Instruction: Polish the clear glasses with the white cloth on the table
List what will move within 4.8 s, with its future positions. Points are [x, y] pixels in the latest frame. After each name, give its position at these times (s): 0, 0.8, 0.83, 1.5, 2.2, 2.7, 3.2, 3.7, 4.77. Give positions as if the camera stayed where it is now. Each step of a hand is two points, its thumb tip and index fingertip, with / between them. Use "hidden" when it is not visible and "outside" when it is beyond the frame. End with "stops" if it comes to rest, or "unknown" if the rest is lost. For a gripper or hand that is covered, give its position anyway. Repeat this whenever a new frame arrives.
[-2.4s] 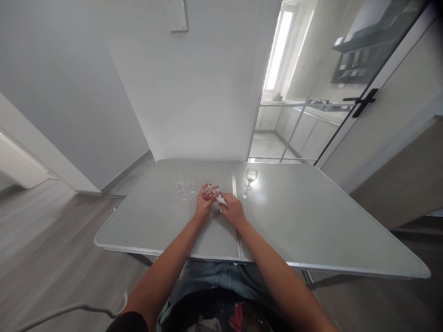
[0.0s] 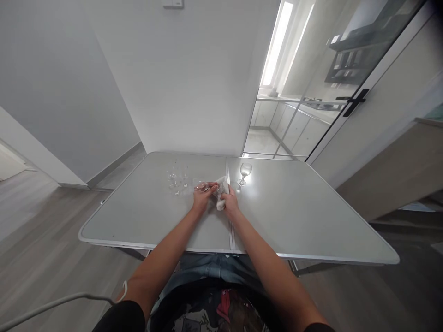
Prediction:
right hand: [223, 194]/[222, 185] [228, 184]/[221, 183] [229, 184]/[222, 183] [229, 184]/[222, 183] [226, 186]/[221, 186] [230, 188]/[228, 184] [225, 192]/[228, 192] [229, 184]/[227, 181] [231, 186]/[228, 193]

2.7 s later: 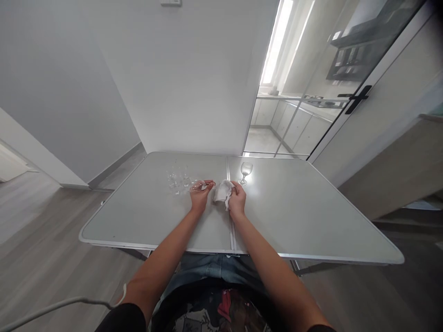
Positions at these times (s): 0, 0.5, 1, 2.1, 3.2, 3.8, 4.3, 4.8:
white cloth: [223, 193] [220, 191] [221, 187] [224, 198] [241, 194] [255, 192] [253, 193] [257, 194]
clear stemmed glass: [209, 187] [211, 188] [212, 188] [213, 190] [257, 177] [262, 175] [258, 173] [255, 175]
left hand: [213, 183]/[211, 184] [217, 186]/[215, 187] [218, 186]/[216, 187] [217, 186]/[214, 187] [219, 188]/[223, 188] [222, 197]/[228, 201] [224, 198]/[229, 202] [200, 193]/[205, 193]
right hand: [230, 188]/[228, 184] [225, 192]/[227, 191] [228, 183]/[226, 181] [230, 186]/[228, 193] [248, 179]/[245, 179] [255, 179]/[255, 179] [253, 181]/[252, 180] [253, 185]/[259, 181]

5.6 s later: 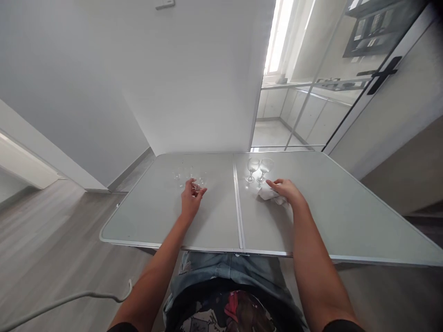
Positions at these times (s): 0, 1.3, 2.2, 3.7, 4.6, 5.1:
white cloth: [271, 194] [236, 201] [249, 203] [246, 203] stops
clear stemmed glass: [196, 184] [218, 184] [239, 195] [241, 201] [240, 203] [240, 199]
left hand: [204, 188]/[196, 180] [227, 189]/[221, 182] [238, 209]/[236, 193] stops
right hand: [265, 181]/[270, 186] [238, 203]/[237, 194] [252, 208]/[251, 193] [252, 210]/[249, 186] [250, 208]/[248, 186] [252, 210]/[243, 186]

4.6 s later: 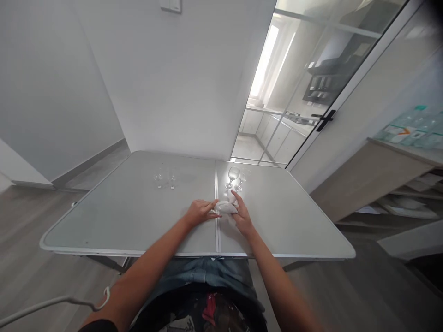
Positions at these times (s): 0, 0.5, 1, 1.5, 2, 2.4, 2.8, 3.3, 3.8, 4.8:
white cloth: [228, 207] [228, 204] [231, 200] [229, 201] [227, 204] [230, 198] [228, 199] [230, 198] [236, 197] [228, 190]
clear stemmed glass: [222, 207] [223, 204] [223, 203] [223, 201] [223, 204] [223, 201] [222, 202] [221, 197] [219, 194] [218, 198]
left hand: [220, 215]/[219, 200] [220, 214]/[218, 199] [221, 214]/[219, 199] [220, 212]/[217, 197] [221, 216]/[219, 201] [220, 212]/[217, 197] [219, 212]/[216, 196] [218, 208]/[214, 193] [217, 205]/[213, 190] [215, 198]/[213, 206]
right hand: [231, 213]/[231, 192] [233, 214]/[227, 191] [233, 214]/[225, 192] [235, 213]/[229, 189] [234, 215]/[230, 191] [233, 210]/[231, 186] [233, 208]/[233, 182] [233, 206]/[231, 185] [238, 203]/[241, 187] [216, 203]/[217, 188]

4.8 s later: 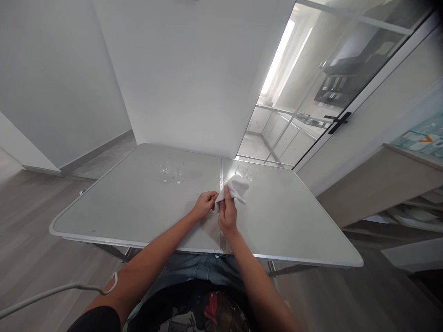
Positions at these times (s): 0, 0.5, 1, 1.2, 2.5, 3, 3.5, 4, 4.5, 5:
white cloth: [234, 189] [226, 199] [227, 194] [219, 178] [211, 188] [232, 206] [230, 207] [210, 195] [222, 193] [216, 199]
clear stemmed glass: [223, 196] [224, 201] [224, 194] [221, 191] [217, 193] [226, 202] [227, 196] [216, 192] [225, 199] [218, 185]
left hand: [220, 197]/[217, 204] [220, 208]/[216, 206] [220, 202]/[218, 207] [215, 203]/[214, 206] [213, 200]/[212, 201] [218, 204]/[214, 206] [221, 201]/[217, 202] [215, 195]/[211, 200] [223, 207]/[216, 206] [212, 192]/[210, 198]
right hand: [221, 201]/[222, 187] [224, 193]/[220, 200] [228, 197]/[226, 186] [219, 197]/[214, 189] [217, 201]/[204, 192] [221, 205]/[225, 204] [230, 183]/[224, 192] [212, 203]/[215, 186] [220, 192]/[225, 197] [224, 186]/[217, 191]

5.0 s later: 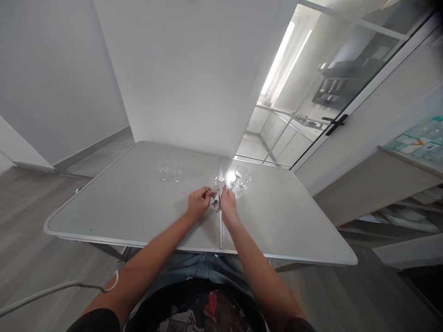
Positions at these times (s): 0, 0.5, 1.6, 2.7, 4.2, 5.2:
white cloth: [217, 199] [220, 190] [216, 192] [218, 200] [219, 204] [219, 204]
clear stemmed glass: [218, 185] [216, 187] [212, 182] [211, 184] [207, 185] [207, 185]
left hand: [212, 191]/[210, 197] [213, 193]/[210, 199] [209, 191]/[211, 192] [209, 185]/[210, 179] [206, 185]/[207, 177] [204, 185]/[205, 176]
right hand: [224, 186]/[217, 191] [221, 174]/[218, 183] [221, 178]/[212, 181] [215, 190]/[212, 193] [215, 194]/[215, 198] [213, 194]/[214, 198]

